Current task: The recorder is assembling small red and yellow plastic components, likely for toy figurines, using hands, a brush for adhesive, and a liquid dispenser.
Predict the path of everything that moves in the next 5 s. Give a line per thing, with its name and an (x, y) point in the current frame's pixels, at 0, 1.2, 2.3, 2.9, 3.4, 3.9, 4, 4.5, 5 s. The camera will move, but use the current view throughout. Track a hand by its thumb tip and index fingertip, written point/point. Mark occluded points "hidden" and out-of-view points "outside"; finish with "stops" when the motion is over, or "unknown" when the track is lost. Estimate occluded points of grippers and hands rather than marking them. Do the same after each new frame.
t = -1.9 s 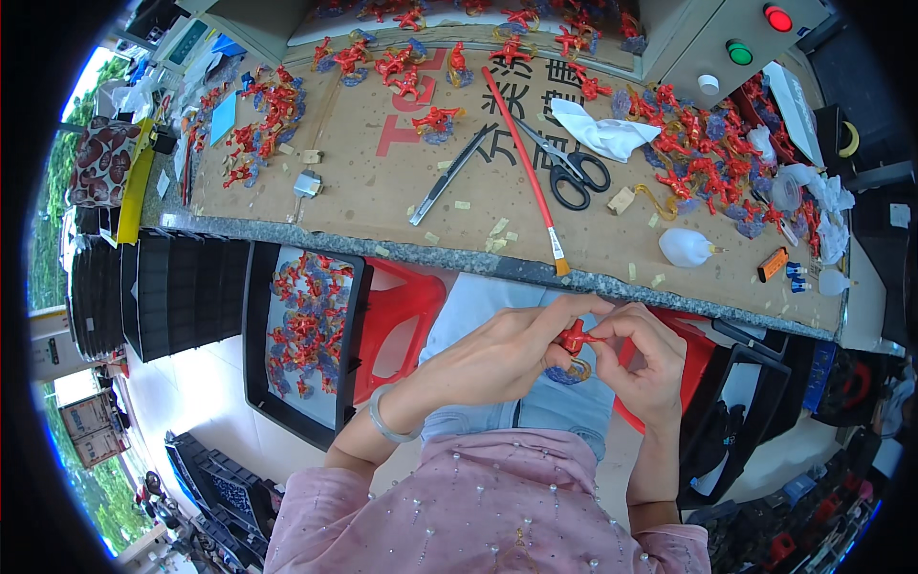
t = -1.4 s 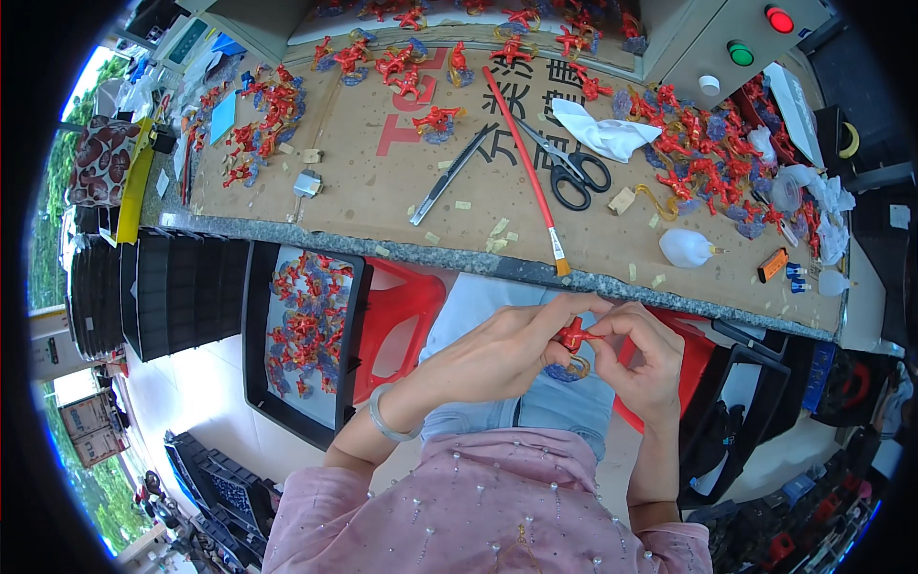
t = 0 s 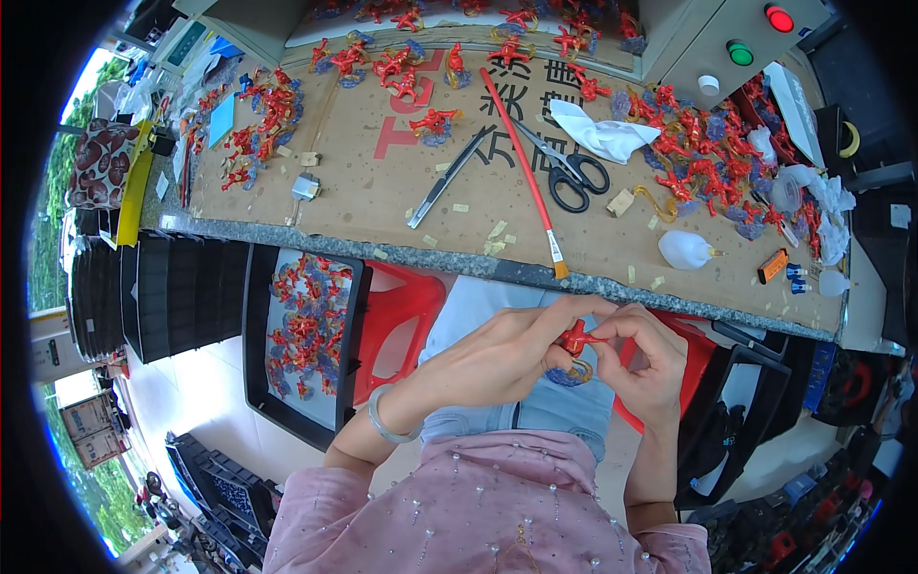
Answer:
red and yellow figurine with purple base: (572, 352) (571, 352) (569, 351) (569, 350) (563, 344) (552, 332) (550, 328) (552, 323) (559, 310)
left hand: (578, 361)/(602, 301) (577, 362)/(599, 300) (576, 360)/(598, 299) (573, 359)/(598, 298) (561, 348)/(590, 292) (544, 323)/(580, 293) (545, 321)/(581, 290) (535, 306)/(588, 292) (552, 318)/(555, 266)
right hand: (594, 348)/(603, 336) (593, 347)/(603, 336) (590, 346)/(602, 337) (590, 345)/(601, 336) (590, 342)/(598, 331) (581, 332)/(583, 304) (582, 327)/(584, 295) (591, 315)/(587, 292) (582, 340)/(604, 306)

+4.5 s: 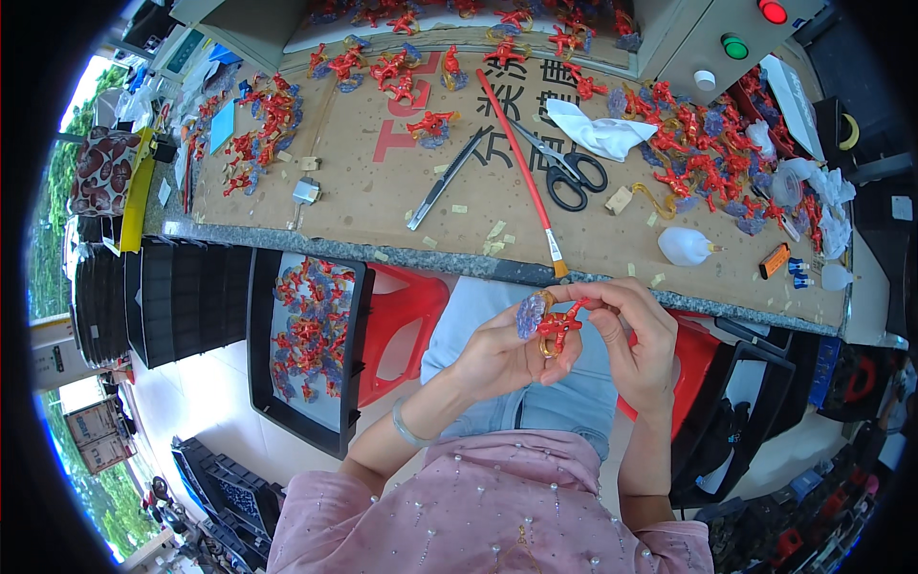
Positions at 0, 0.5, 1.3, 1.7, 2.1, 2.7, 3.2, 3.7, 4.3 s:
red and yellow figurine with purple base: (552, 321) (559, 309) (554, 311) (565, 306) (551, 296) (552, 301) (548, 297) (545, 303) (548, 305)
white squeeze bottle: (684, 245) (684, 245) (684, 245) (684, 245) (684, 245) (685, 246) (641, 343) stops
left hand: (534, 305)/(588, 290) (552, 316)/(554, 264) (538, 294)/(549, 298) (545, 306)/(557, 275) (541, 304)/(540, 262) (542, 308)/(550, 269) (538, 302)/(546, 266) (539, 317)/(544, 273) (544, 320)/(548, 276)
right hand: (591, 313)/(586, 290) (582, 338)/(604, 303) (544, 346)/(565, 313) (545, 334)/(581, 309) (540, 341)/(571, 312) (675, 256)/(719, 238) (626, 360)/(644, 324) (625, 357)/(646, 325) (615, 355)/(639, 323)

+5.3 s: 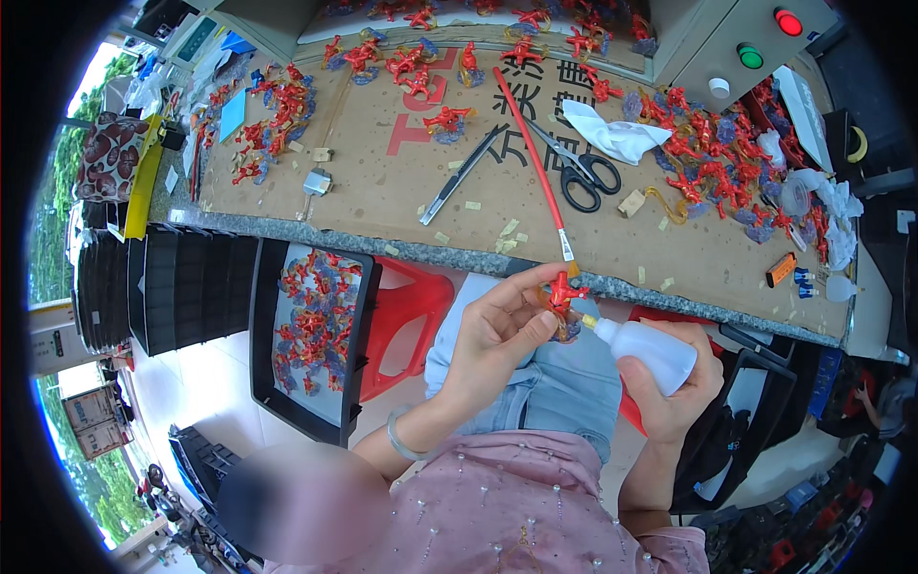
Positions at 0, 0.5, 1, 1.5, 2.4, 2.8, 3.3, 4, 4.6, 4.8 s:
white squeeze bottle: (651, 354) (698, 255) (689, 252) stops
left hand: (560, 319)/(560, 265) (558, 323)/(567, 271) (558, 331)/(561, 284) (559, 337)/(558, 286) (564, 338)/(572, 287) (564, 335)/(570, 287) (558, 328)/(562, 282) (546, 328)/(563, 288) (551, 318)/(571, 284) (568, 327)/(567, 271)
right hand: (618, 360)/(650, 329) (684, 259)/(699, 234) (633, 341)/(653, 291) (592, 334)/(590, 293) (596, 334)/(594, 295) (596, 329)/(593, 290) (595, 323)/(590, 285) (581, 318)/(587, 295) (587, 314)/(593, 291) (606, 306)/(601, 286)

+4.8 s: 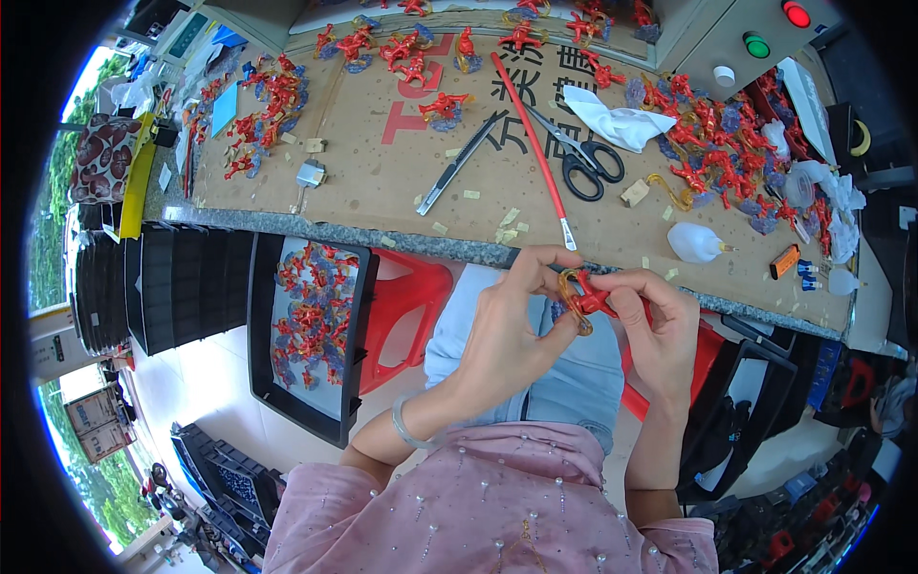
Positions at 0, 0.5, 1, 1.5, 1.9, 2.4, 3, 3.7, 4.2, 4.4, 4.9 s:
red and yellow figurine with purple base: (579, 300) (591, 322) (592, 296) (586, 343) (573, 310) (574, 330) (569, 337) (558, 295) (433, 279) hidden hidden
left hand: (571, 319)/(570, 261) (575, 315)/(590, 284) (583, 326)/(569, 267) (571, 339)/(595, 290) (561, 321)/(571, 279) (565, 340)/(567, 311) (574, 352)/(576, 331) (558, 313)/(570, 282) (430, 288)/(440, 266) (338, 319)/(333, 314) (333, 148)/(330, 120)
right hand: (610, 297)/(604, 277) (606, 308)/(602, 284) (604, 297)/(607, 286) (596, 326)/(594, 310) (599, 332)/(608, 298) (584, 347)/(595, 323) (584, 351)/(591, 337) (569, 337)/(579, 318) (742, 323)/(752, 309) (761, 281)/(774, 269) (697, 281)/(732, 249)

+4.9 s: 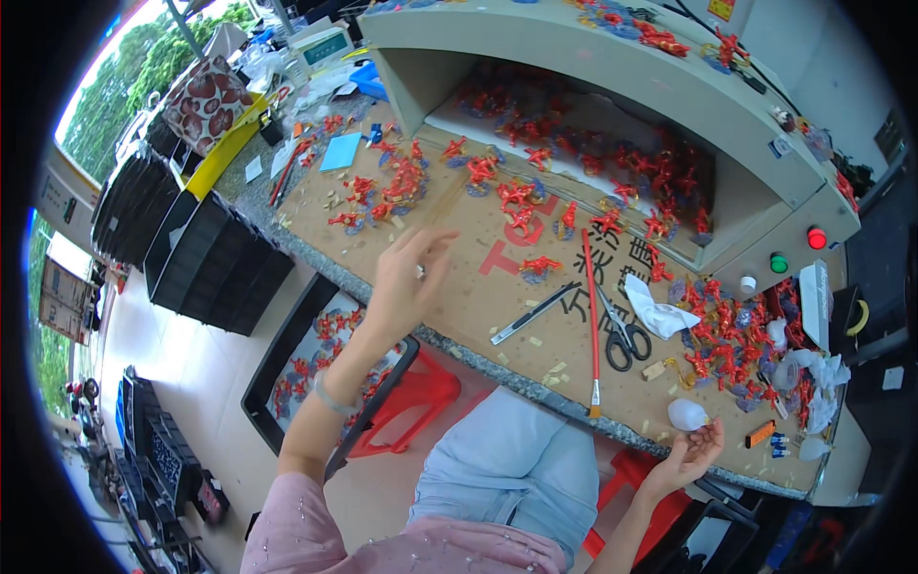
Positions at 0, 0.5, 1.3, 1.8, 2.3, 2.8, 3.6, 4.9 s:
red and yellow figurine with purple base: hidden hidden (593, 427) (581, 438) (592, 451) (591, 456) (537, 399) (540, 410)
red-handled paintbrush: (594, 323) (594, 323) (594, 323) (594, 323) (594, 323) (594, 323) (595, 329) (647, 458)
left hand: (444, 259)/(452, 234) (596, 142)/(598, 136) (576, 457)/(575, 441) (568, 456)/(574, 426) (581, 459)/(584, 425) (583, 470)/(596, 424) (538, 417)/(543, 384) (536, 423)/(541, 385)
right hand: (681, 442)/(716, 420) (695, 458)/(723, 445) (619, 449)/(629, 415) (605, 441)/(605, 423) (610, 447)/(603, 448) (612, 445)/(602, 447) (603, 380)/(613, 373) (587, 437)/(601, 431)

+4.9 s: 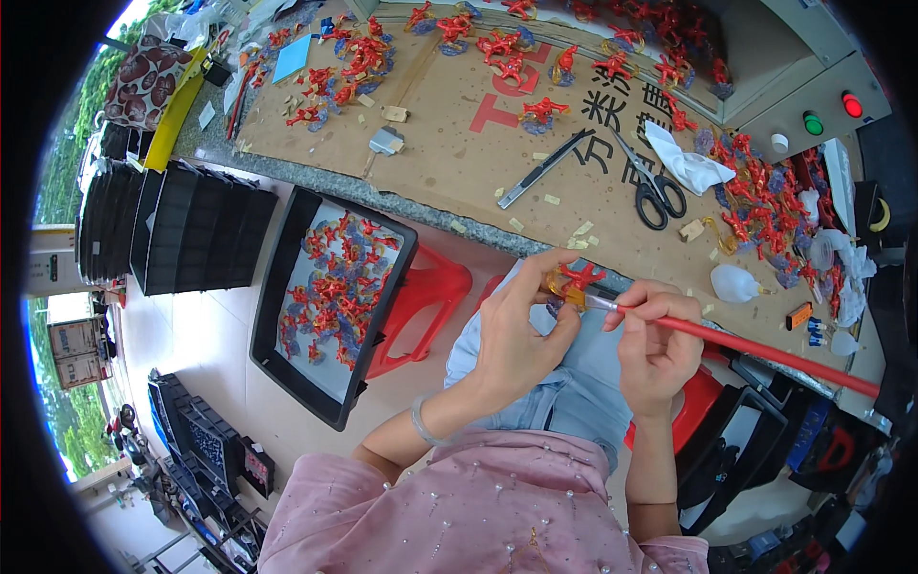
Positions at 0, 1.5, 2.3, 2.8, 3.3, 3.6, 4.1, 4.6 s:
red and yellow figurine with purple base: (569, 286) (591, 302) (590, 311) (624, 299) (596, 315) (598, 314) stops
red-handled paintbrush: (717, 337) (614, 173) stops
left hand: (567, 303)/(567, 254) (586, 325)/(575, 264) (588, 325)/(582, 271) (612, 334)/(617, 274) (610, 328)/(617, 288) (600, 332)/(612, 285) (594, 330)/(603, 286) (596, 326)/(595, 285)
right hand: (634, 314)/(650, 305) (614, 306)/(621, 291) (607, 320)/(608, 306) (635, 309)/(638, 293) (628, 319)/(630, 297) (624, 315)/(626, 304) (620, 319)/(623, 315) (614, 319)/(615, 312)

